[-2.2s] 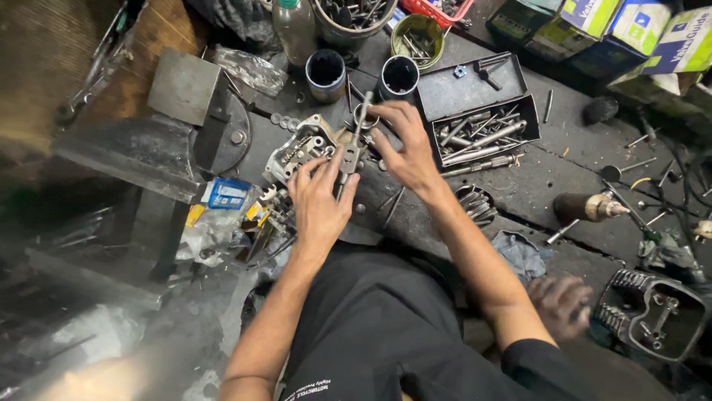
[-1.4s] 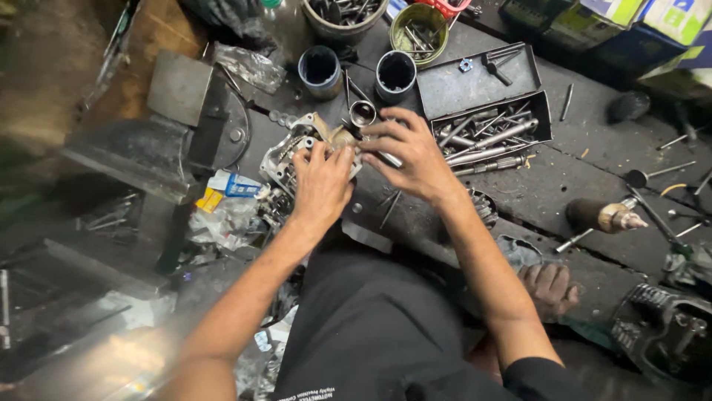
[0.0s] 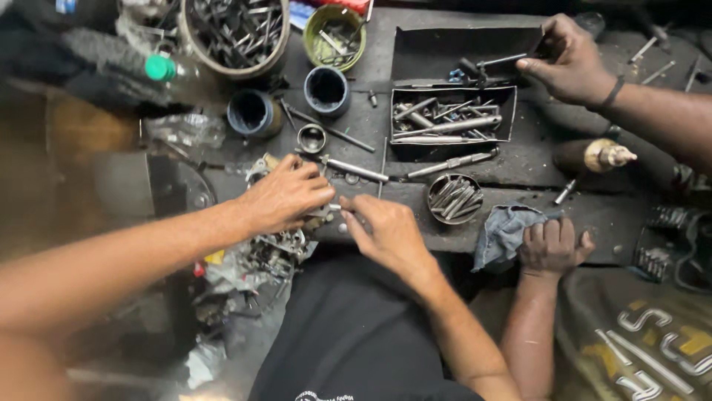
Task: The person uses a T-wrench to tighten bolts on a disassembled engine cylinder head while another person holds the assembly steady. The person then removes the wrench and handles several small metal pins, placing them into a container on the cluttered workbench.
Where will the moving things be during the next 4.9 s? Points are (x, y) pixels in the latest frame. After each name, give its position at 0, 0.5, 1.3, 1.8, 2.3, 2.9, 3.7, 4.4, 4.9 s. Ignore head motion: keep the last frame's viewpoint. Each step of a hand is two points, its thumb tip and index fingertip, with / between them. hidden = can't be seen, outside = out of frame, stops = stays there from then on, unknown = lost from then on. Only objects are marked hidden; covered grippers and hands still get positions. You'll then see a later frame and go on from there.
steel tap wrench with two handles: (309, 207) (317, 215) hidden hidden hidden (305, 172) (309, 179) (287, 199) (285, 198)
left hand: (302, 225)/(328, 196) (300, 227)/(335, 206) (311, 161)/(311, 160) (334, 141)/(317, 172) (350, 152)/(324, 177) (367, 173)/(334, 183) (368, 196)/(329, 198) (304, 220)/(268, 200) (297, 210)/(282, 196)
right hand: (346, 217)/(346, 203) (347, 230)/(352, 224) (326, 179)/(311, 165) (333, 196)/(332, 190) (326, 211)/(321, 202) (327, 213)/(320, 203) (313, 221)/(315, 214) (298, 162)/(287, 150) (283, 177)/(281, 171)

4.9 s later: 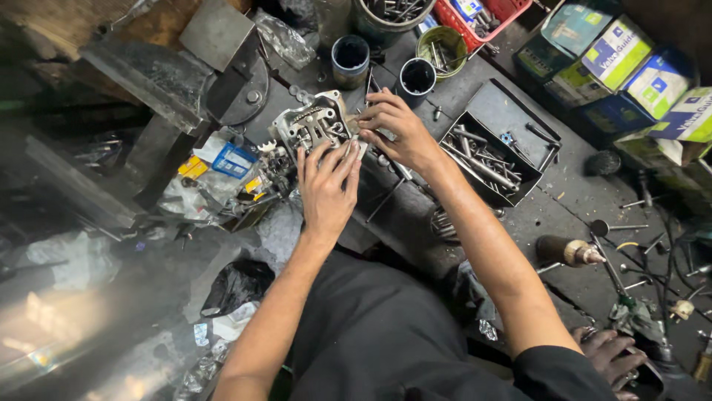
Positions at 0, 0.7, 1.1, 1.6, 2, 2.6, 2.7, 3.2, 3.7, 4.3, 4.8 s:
steel tap wrench with two handles: (354, 150) (355, 152) (352, 152) (350, 147) (368, 136) (376, 144) (378, 146) (369, 151) (363, 135) (355, 149) (356, 144)
left hand: (358, 164)/(357, 145) (350, 167)/(362, 150) (346, 167)/(364, 154) (344, 161)/(366, 151) (392, 109)/(389, 107) (414, 130)/(383, 147) (418, 134)/(383, 146) (422, 170)/(388, 164) (367, 121)/(363, 102) (368, 190)/(358, 179) (362, 187)/(355, 176)
right hand: (362, 136)/(365, 129) (371, 144)/(378, 140) (377, 152)/(382, 149) (380, 164)/(384, 149) (379, 157)/(374, 135) (375, 173)/(376, 156) (374, 175)/(375, 164) (369, 176)/(373, 172) (398, 146)/(404, 123) (345, 114)/(341, 106) (353, 108)/(350, 100)

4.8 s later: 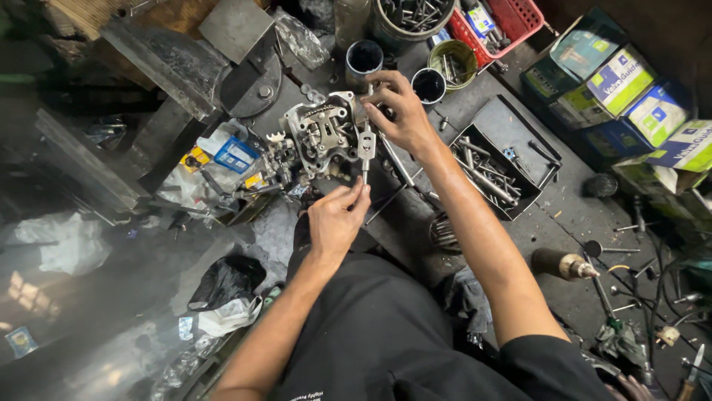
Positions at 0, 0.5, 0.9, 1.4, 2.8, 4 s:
left hand: (368, 188)/(363, 176) (342, 184)/(339, 171) (330, 170)/(327, 158) (330, 159)/(323, 148) (328, 117)/(326, 95) (384, 153)/(370, 139)
right hand: (365, 110)/(364, 102) (384, 118)/(389, 113) (399, 132)/(404, 131) (405, 147)/(411, 144) (411, 181)/(418, 186) (361, 204)/(371, 209)

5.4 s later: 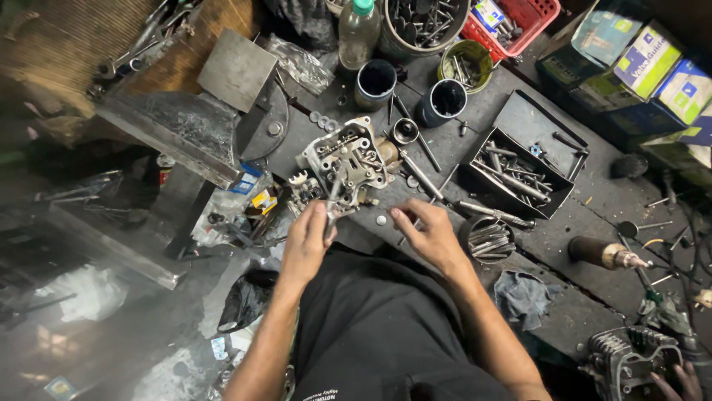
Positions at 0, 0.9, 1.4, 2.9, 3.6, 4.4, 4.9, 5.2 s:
steel tap wrench with two handles: (330, 212) (332, 201) (295, 185) (304, 184) (313, 190) (284, 185) (304, 177) (268, 175)
small round tin of metal pins: (488, 239) (488, 239) (488, 239) (497, 196) (450, 160) (460, 134) stops
T-handle socket wrench: (421, 176) (437, 185) (530, 125) (545, 106) stops
small steel pin: (408, 216) (408, 216) (408, 216) (408, 216) (408, 216) (437, 201) hidden hidden
left hand: (319, 205)/(333, 222) (322, 196)/(335, 213) (285, 183)/(299, 198) (320, 193)/(312, 185) (328, 198)/(322, 187) (299, 189)/(291, 182) (318, 187)/(311, 174) (281, 176)/(268, 166)
right hand: (395, 216)/(396, 213) (448, 202)/(460, 190) (551, 135)/(555, 128) (472, 199)/(509, 171) (430, 171)/(463, 138) (447, 212)/(446, 199) (475, 122)/(481, 113) (380, 178)/(388, 172)

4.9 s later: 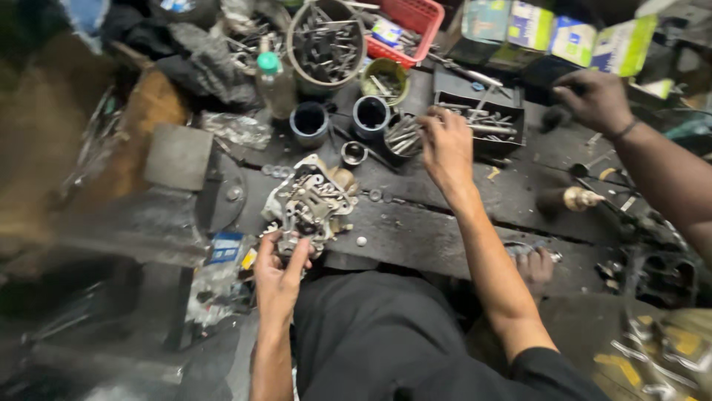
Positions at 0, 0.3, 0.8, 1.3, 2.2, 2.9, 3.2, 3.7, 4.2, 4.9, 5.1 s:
steel tap wrench with two handles: (289, 239) (255, 250) (256, 250) (368, 231) (401, 266) (385, 248) (453, 227) (499, 256) (508, 241) stops
silver engine cylinder head with rocker arms: (313, 204) (311, 215) (320, 217) (420, 258) (447, 273) (467, 259) stops
left hand: (305, 244)/(295, 234) (268, 246)/(252, 241) (272, 251)/(258, 247) (379, 237)/(370, 230) (406, 277)/(402, 260) (397, 256)/(390, 244) (458, 237)/(457, 229) (510, 265)/(505, 263) (520, 245)/(508, 239) (510, 247)/(498, 241) (506, 249)/(497, 242)
right hand: (420, 133)/(422, 123) (358, 210)/(362, 201) (354, 213)/(359, 208) (453, 275)/(452, 273) (476, 297)/(474, 288) (474, 305)/(475, 297) (486, 334)/(499, 325) (557, 312)/(571, 301) (544, 282)/(544, 275) (530, 287)/(528, 286) (527, 288)/(525, 281)

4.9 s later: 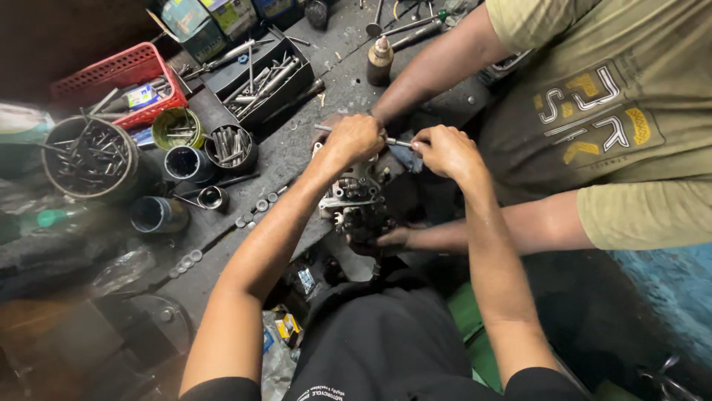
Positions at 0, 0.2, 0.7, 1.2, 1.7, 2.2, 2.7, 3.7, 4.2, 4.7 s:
left hand: (378, 132)/(370, 136) (376, 136)/(369, 137) (382, 131)/(392, 100) (413, 90)/(405, 98) (430, 106)/(402, 120) (428, 145)/(402, 141) (424, 132)/(409, 130) (377, 142)/(369, 123) (371, 157)/(379, 133) (379, 148)/(379, 108)
right hand: (413, 145)/(414, 143) (411, 149)/(408, 143) (389, 148)/(376, 134) (398, 161)/(378, 151) (410, 167)/(409, 170) (381, 168)/(380, 158) (370, 166)/(373, 146) (375, 110)/(374, 102) (393, 138)/(393, 130) (413, 151)/(405, 114)

